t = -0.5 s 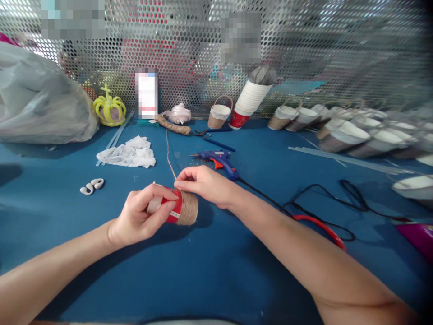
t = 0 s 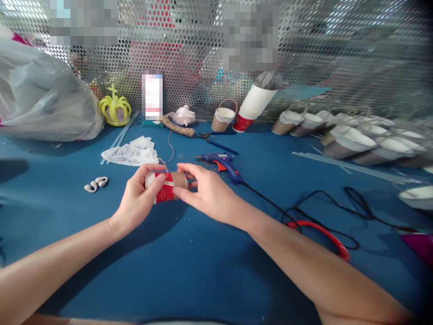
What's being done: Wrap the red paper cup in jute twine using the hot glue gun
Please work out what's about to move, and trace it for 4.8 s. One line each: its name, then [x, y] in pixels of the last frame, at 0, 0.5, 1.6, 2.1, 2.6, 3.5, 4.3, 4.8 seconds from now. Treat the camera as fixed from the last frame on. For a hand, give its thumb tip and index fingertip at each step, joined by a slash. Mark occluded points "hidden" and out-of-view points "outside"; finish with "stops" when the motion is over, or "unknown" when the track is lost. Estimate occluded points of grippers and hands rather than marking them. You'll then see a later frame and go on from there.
red paper cup partly wrapped in twine: [168, 187] [168, 186] [176, 202] [176, 199] [176, 195] [171, 192] stops
blue hot glue gun: [222, 162] [222, 162] [222, 162] [223, 160] [231, 170] [216, 198] [215, 203] [217, 202]
left hand: [166, 175]/[163, 171] [165, 178]/[166, 174] [175, 189]/[178, 189] [172, 188]/[173, 189] [171, 188]/[172, 185] [169, 181]/[168, 183] [168, 184]/[169, 184] [168, 185]/[170, 184]
right hand: [173, 189]/[173, 166] [175, 183]/[176, 164] [190, 204]/[182, 186] [227, 170]/[227, 165] [222, 187]/[221, 186] [214, 205]/[226, 213] stops

